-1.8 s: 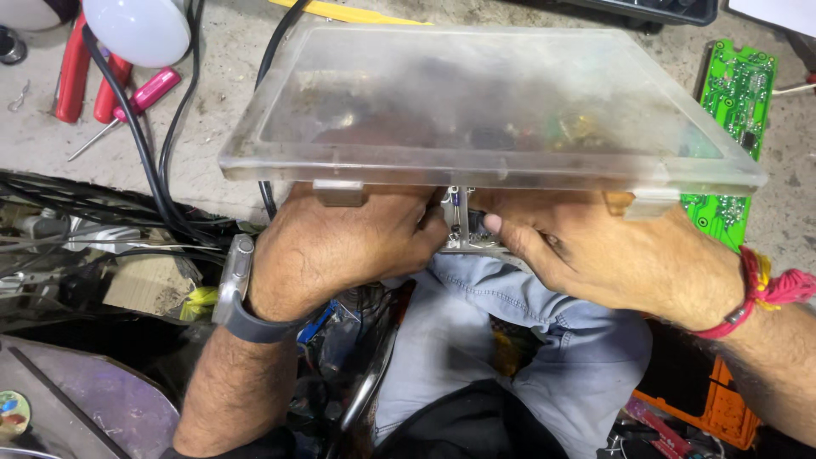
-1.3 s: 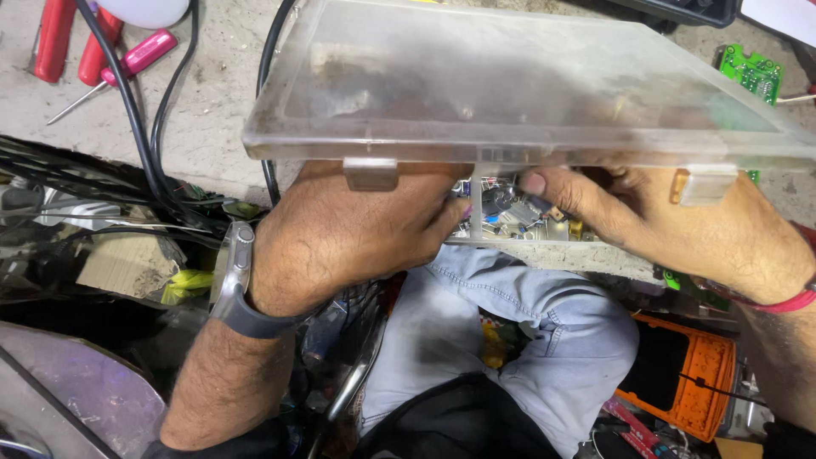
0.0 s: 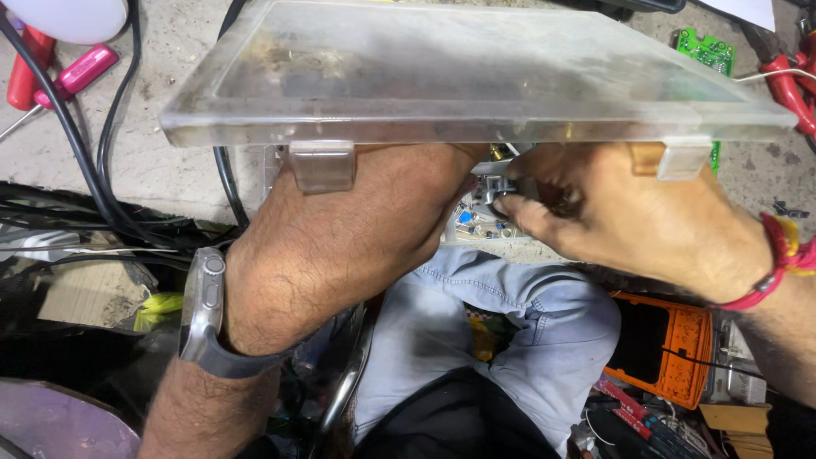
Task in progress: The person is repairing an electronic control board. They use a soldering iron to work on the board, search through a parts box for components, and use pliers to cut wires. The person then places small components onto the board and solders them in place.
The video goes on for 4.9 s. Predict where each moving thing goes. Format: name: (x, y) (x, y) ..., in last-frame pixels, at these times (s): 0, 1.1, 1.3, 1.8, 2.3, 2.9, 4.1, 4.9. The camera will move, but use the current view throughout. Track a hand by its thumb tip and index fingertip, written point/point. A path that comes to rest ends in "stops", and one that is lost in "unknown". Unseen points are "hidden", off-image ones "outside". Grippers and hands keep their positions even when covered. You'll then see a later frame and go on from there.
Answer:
clear plastic parts box: (474, 115) (460, 131) (455, 130) (470, 118) (470, 120) (466, 121) (394, 133) (394, 133)
left hand: (431, 165)/(462, 156) (530, 176)/(528, 152) (535, 169)/(509, 165) (511, 131)/(505, 146) (488, 132)/(496, 141) (473, 134)/(473, 129) (520, 220)/(525, 249) (778, 226)/(772, 227)
right hand: (513, 207)/(534, 179) (572, 189)/(580, 154) (570, 192)/(574, 158) (521, 192)/(526, 175) (474, 212)/(477, 188) (489, 202)/(479, 186) (620, 248)/(627, 238) (810, 229)/(815, 213)

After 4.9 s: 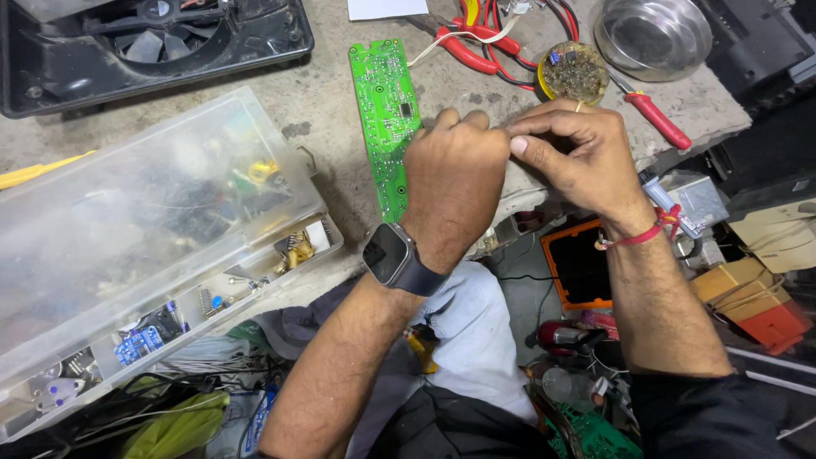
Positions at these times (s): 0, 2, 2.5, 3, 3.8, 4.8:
clear plastic parts box: (147, 261) hidden hidden (165, 228) (195, 215) outside
right hand: (516, 144)/(513, 130) (121, 222)/(70, 211) (168, 213)/(137, 197) (209, 199)/(201, 162) (303, 285)/(258, 193) outside

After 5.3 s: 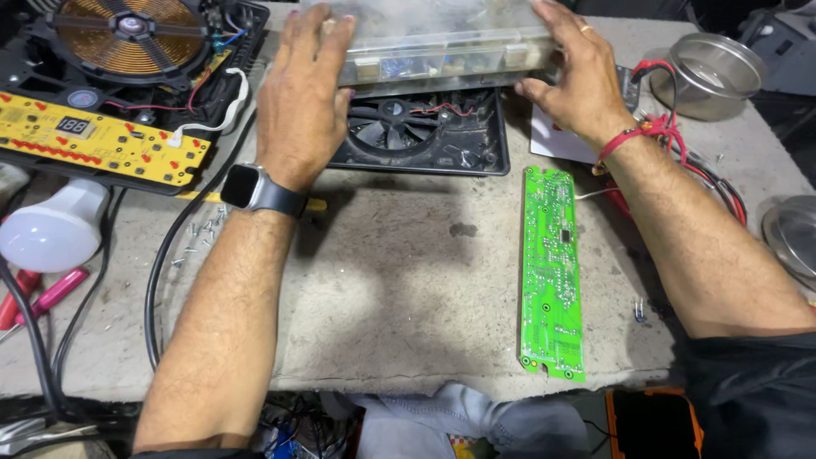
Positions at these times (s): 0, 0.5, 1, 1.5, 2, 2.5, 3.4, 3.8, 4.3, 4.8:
green and yellow control board: (551, 270) (551, 270) (568, 291) (511, 246) (424, 320) (407, 340) (372, 343) (374, 348) (387, 342) (387, 342)
small two-lead component: hidden hidden hidden hidden hidden hidden (683, 338) (683, 332) (666, 330) (667, 363)
right hand: (502, 79)/outside (634, 266)/(635, 234) (689, 391)/(704, 383) (618, 294)/(604, 262) (552, 285)/(531, 265) (530, 314)/(514, 294) (526, 336)/(514, 303) (700, 337)/(704, 324) (673, 349)/(678, 338) (686, 369)/(687, 363)

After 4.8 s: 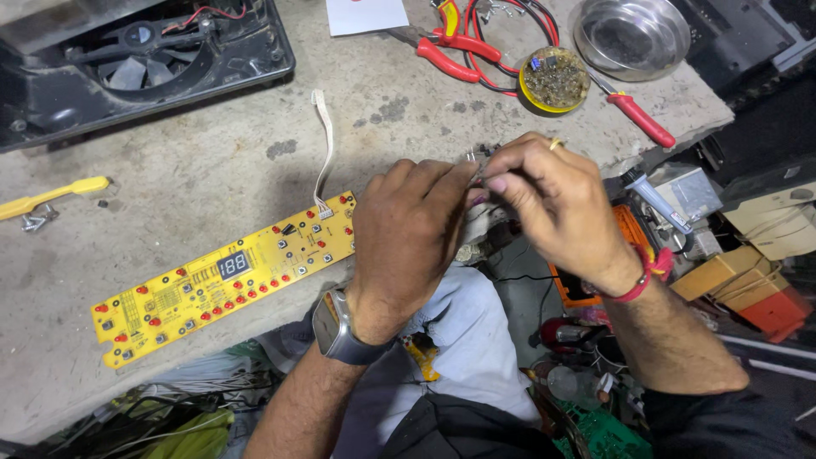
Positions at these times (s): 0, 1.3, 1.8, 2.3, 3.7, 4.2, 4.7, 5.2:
red and yellow wire cutters: hidden hidden (586, 243) (491, 378) (448, 274) (446, 272) (475, 246) (378, 61)
small two-lead component: (479, 179) (442, 185) (418, 179) (368, 210) (401, 228) (401, 226) (391, 226) (294, 243)
left hand: (470, 206)/(471, 170) (433, 198)/(431, 180) (416, 202)/(402, 185) (370, 224)/(353, 206) (392, 249)/(388, 223) (391, 250)/(387, 223) (387, 244)/(378, 222) (282, 262)/(277, 240)

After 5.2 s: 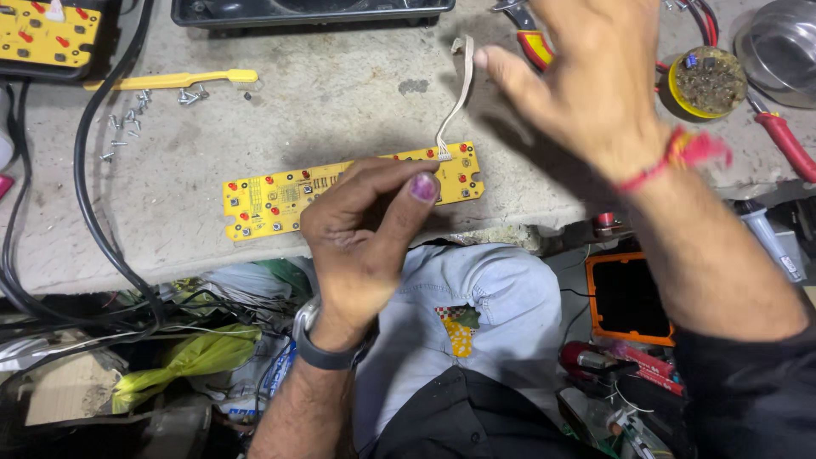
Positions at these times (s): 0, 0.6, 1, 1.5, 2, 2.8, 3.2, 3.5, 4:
green and yellow control board: (351, 189) (351, 189) (351, 189) (336, 201) (348, 190) (340, 190) stops
small two-lead component: (437, 170) (516, 259) (681, 131) (694, 79) (724, 47) (480, 161) (474, 160) (471, 162) (480, 161)
left hand: (426, 183)/(426, 162) (503, 272)/(518, 256) (492, 259)/(491, 220) (433, 220)/(401, 149) (436, 214)/(411, 143) (434, 224)/(405, 155) stops
right hand: (485, 64)/(513, 18) (512, 267)/(532, 255) (692, 139)/(698, 126) (712, 92)/(717, 80) (668, 83)/(671, 71) (491, 170)/(489, 155) (488, 168)/(482, 152) (484, 170)/(473, 150) (490, 165)/(490, 135)

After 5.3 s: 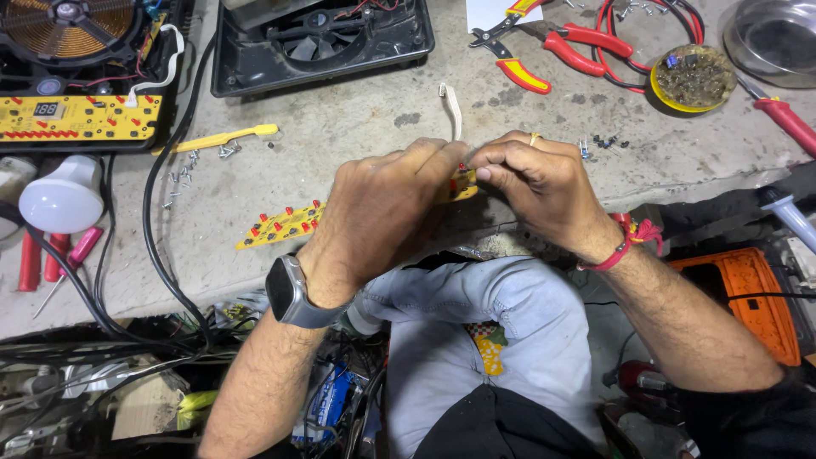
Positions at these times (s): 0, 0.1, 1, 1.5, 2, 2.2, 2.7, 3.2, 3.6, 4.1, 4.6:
green and yellow control board: (357, 208) (356, 205) (351, 159) (336, 157) (347, 156) (351, 159) stops
grey soldering iron: hidden hidden (790, 206) outside outside (727, 142) (561, 172) (553, 171) (549, 168) stops
left hand: (441, 190)/(459, 152) (445, 189)/(465, 155) (440, 149)/(445, 135) (442, 145)/(439, 134) (445, 141)/(440, 119) (443, 138)/(432, 122) (446, 140)/(449, 99) (445, 137)/(446, 92) (441, 136)/(441, 110) (440, 134)/(442, 93) (442, 137)/(450, 114)
right hand: (478, 173)/(477, 162) (482, 173)/(481, 164) outside/(789, 212) outside (815, 106)/outside (749, 168)/(771, 158) (596, 190)/(623, 182) (592, 186)/(618, 180) (588, 183)/(617, 179) (590, 180)/(615, 176) (586, 177)/(610, 172)

